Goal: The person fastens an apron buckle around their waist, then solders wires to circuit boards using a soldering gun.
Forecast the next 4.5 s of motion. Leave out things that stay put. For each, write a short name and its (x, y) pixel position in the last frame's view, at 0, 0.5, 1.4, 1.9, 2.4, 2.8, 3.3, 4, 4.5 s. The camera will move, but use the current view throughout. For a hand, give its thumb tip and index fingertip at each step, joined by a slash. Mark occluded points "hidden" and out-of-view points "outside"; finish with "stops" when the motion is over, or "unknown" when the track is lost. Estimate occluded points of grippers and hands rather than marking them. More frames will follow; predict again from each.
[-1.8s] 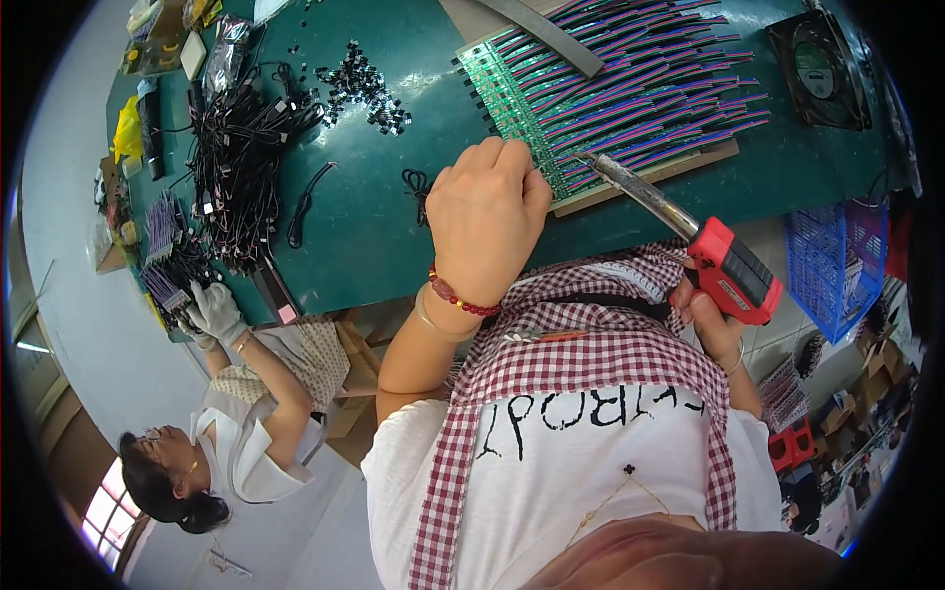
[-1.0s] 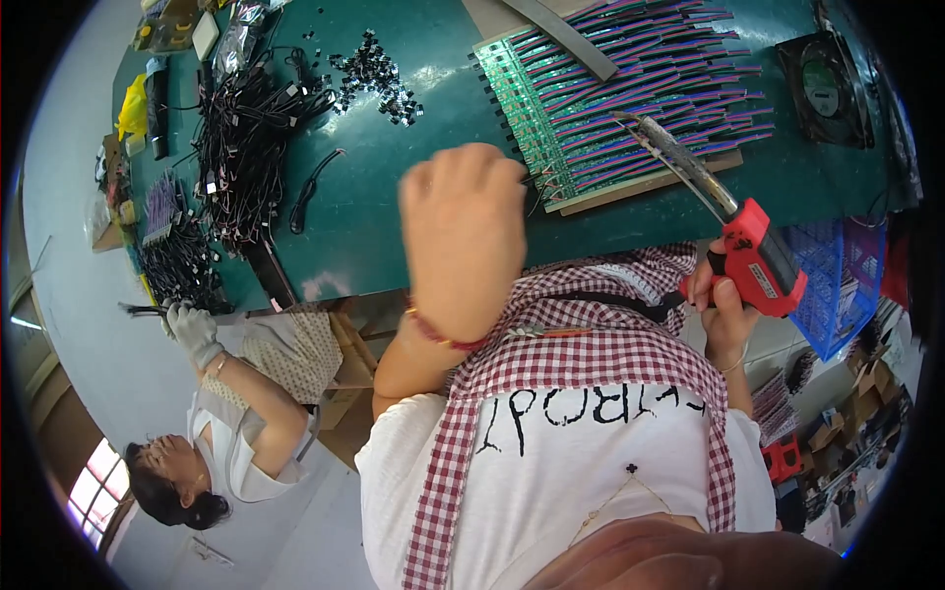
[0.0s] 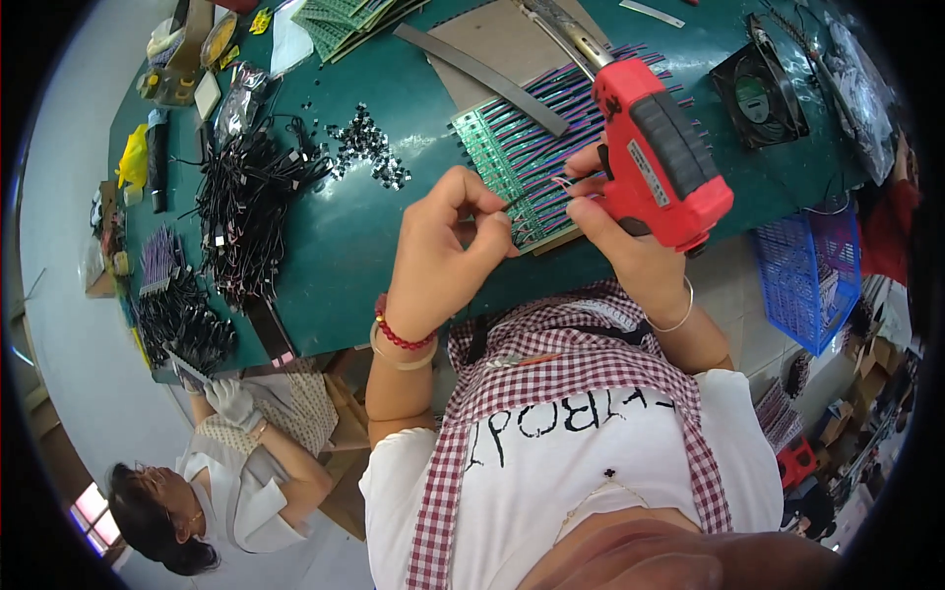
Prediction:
red soldering gun: (644, 125) (619, 132) (691, 242) (676, 248) (665, 257) (677, 256) (676, 258) (664, 257) (658, 261)
black USB cable: (506, 206) (546, 230) (487, 211) (426, 220) (497, 215) (445, 214) (482, 207) (477, 223) (423, 232)
left hand: (500, 214)/(492, 210) (554, 236)/(546, 226) (479, 218)/(469, 213) (498, 214)/(490, 214) (502, 211)/(493, 210) (391, 240)/(406, 222) (496, 207)/(488, 202) (498, 212)/(491, 209) (499, 215)/(492, 215)
right hand: (573, 209)/(586, 160) (578, 210)/(585, 191) (670, 289)/(663, 250) (657, 295)/(652, 258) (644, 303)/(641, 266) (652, 305)/(649, 266) (654, 304)/(648, 267) (644, 305)/(637, 270) (639, 310)/(633, 276)

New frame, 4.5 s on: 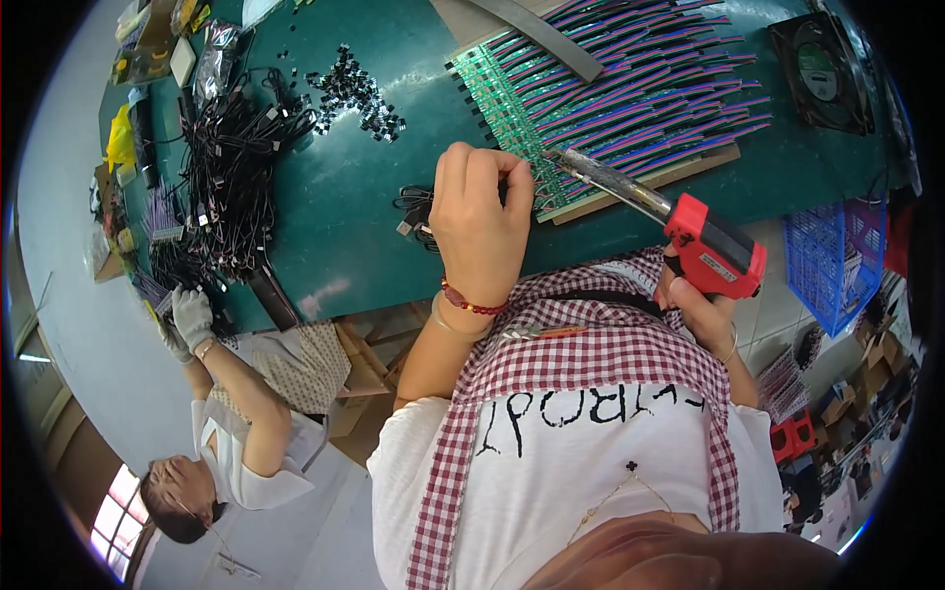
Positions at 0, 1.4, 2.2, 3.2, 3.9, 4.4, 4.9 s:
red soldering gun: (695, 233) (684, 247) (695, 247) (707, 242) (703, 245) (682, 250) (692, 256)
black USB cable: (421, 196) (419, 196) (417, 195) (411, 195) (406, 177) (409, 170) (408, 169)
right hand: (669, 287)/(666, 246) (662, 290)/(661, 264) (666, 295)/(668, 260) (674, 288)/(675, 245) (670, 295)/(669, 261) (657, 299)/(655, 266) (660, 303)/(658, 276)

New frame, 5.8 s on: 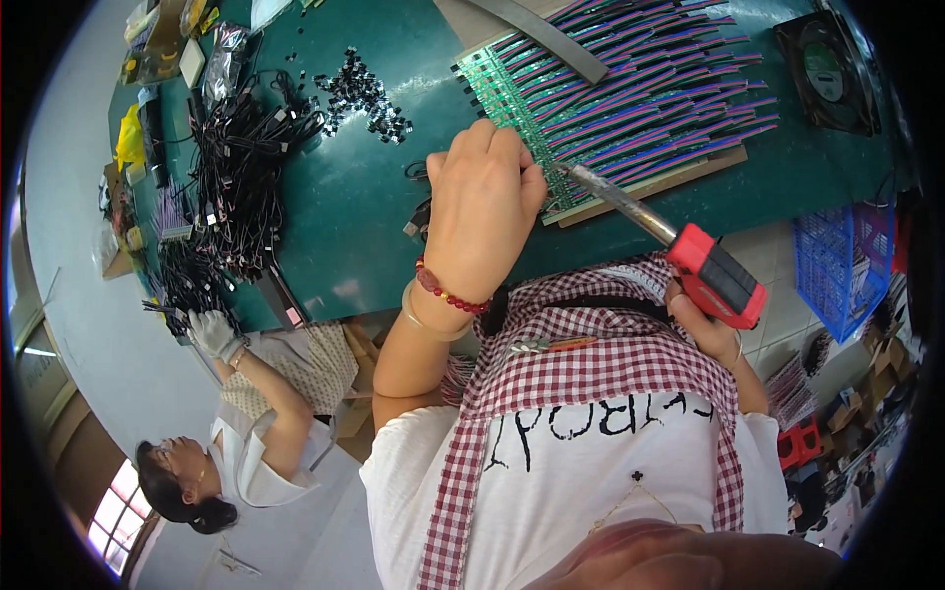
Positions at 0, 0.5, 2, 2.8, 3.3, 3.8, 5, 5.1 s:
red soldering gun: (697, 258) (725, 251) (793, 193) (801, 180) (683, 97) (642, 98) (635, 92) (630, 94)
black USB cable: (416, 171) (415, 172) (452, 182) (452, 182) hidden hidden hidden hidden
bundle of black USB cables: hidden hidden (337, 217) (347, 234) stops
black USB cable: hidden hidden hidden (344, 177) (516, 197) (558, 226) (570, 177) (572, 178)
left hand: (527, 167)/(518, 167) (529, 168)/(518, 167) (376, 225)/(328, 192) (342, 184)/(339, 180) (543, 192)/(529, 197) (578, 202)/(567, 202) (564, 181)/(559, 178) (562, 180)/(558, 177)
right hand: (666, 306)/(665, 283) (687, 297)/(685, 263) (753, 245)/(752, 191) (756, 231)/(747, 160) (604, 189)/(602, 146) (614, 174)/(624, 145) (599, 188)/(604, 156) (596, 188)/(602, 155)

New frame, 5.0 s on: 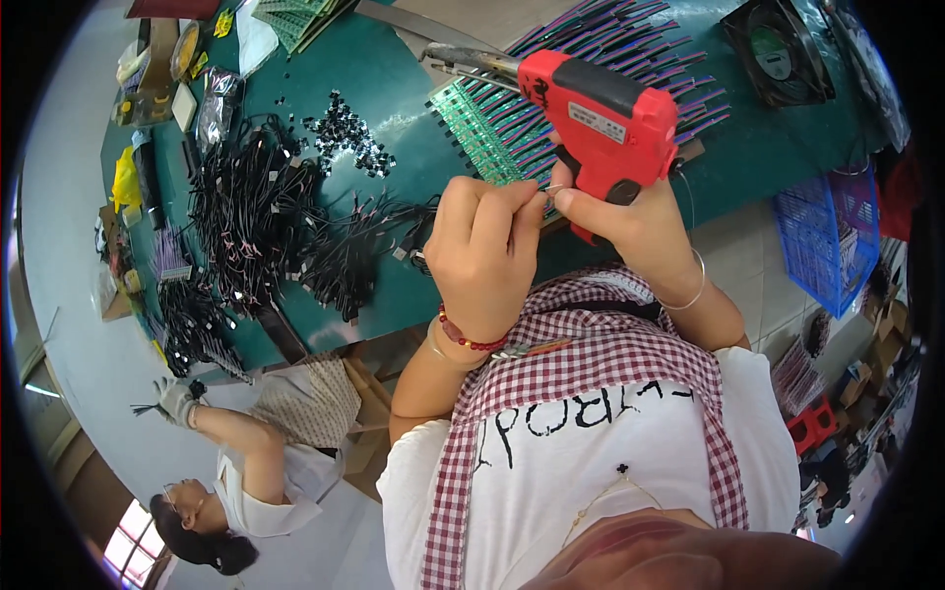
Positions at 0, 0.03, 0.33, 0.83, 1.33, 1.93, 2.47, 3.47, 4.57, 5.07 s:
red soldering gun: (583, 108) (579, 110) (589, 114) (688, 206) (670, 230) (674, 235) (676, 239) (672, 239) (681, 235) (731, 211)
black USB cable: (534, 192) (536, 193) (514, 206) (481, 197) (483, 197) (500, 190) (500, 191) (500, 192) (508, 191) (451, 197)
left hand: (530, 197)/(524, 194) (528, 196)/(523, 193) (510, 208)/(500, 202) (491, 186)/(481, 185) stops
right hand: (561, 198)/(562, 169) (558, 198)/(561, 169) (562, 203)/(565, 174) (667, 260)/(658, 218) (654, 278)/(653, 251) (656, 283)/(651, 245) (651, 287)/(647, 249) (654, 288)/(649, 249) (660, 286)/(656, 246) (697, 255)/(694, 211)

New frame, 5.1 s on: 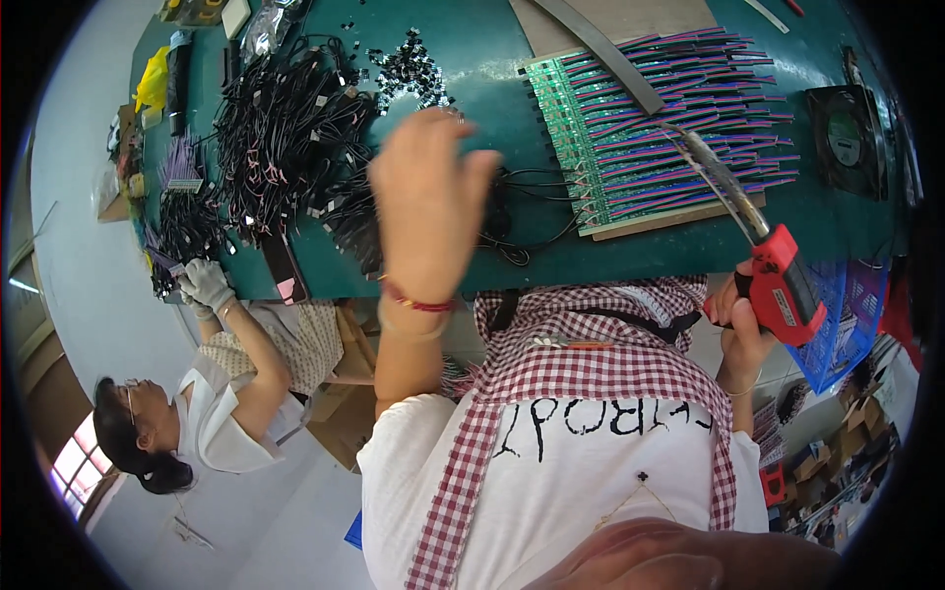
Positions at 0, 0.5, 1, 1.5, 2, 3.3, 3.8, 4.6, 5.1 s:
red soldering gun: (777, 268) (788, 225) (726, 144) (749, 135) (734, 138) (715, 250) (709, 255) (707, 260) (724, 264)
black USB cable: hidden (464, 137) (607, 207) (592, 221) (612, 204) (567, 156) stops
left hand: (485, 164)/(469, 142) (451, 150)/(444, 148) (631, 213)/(617, 196) (631, 210)/(615, 205) (637, 208)/(631, 198) (554, 158)/(553, 152) stops
right hand: (737, 298)/(742, 257) (748, 267)/(743, 209) (657, 197)/(662, 174) (703, 192)/(700, 135) (668, 204)/(676, 175) (683, 298)/(692, 258) (683, 297)/(691, 266) (677, 303)/(685, 269) (690, 306)/(698, 264)

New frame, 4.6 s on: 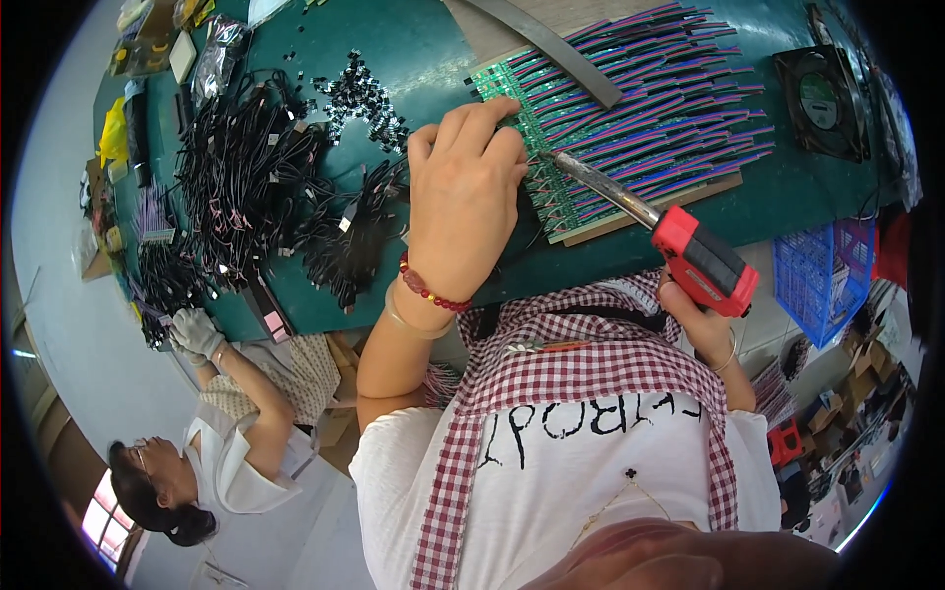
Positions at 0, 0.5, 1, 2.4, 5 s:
red soldering gun: (685, 243) (703, 246) (689, 248) (680, 246) (903, 295)
black USB cable: (527, 162) (527, 161) (528, 160) (533, 160) (454, 199)
left hand: (514, 166)/(511, 160) (514, 165)/(511, 160) (513, 159)/(517, 151) (515, 154)/(508, 151) (394, 139)/(391, 132)

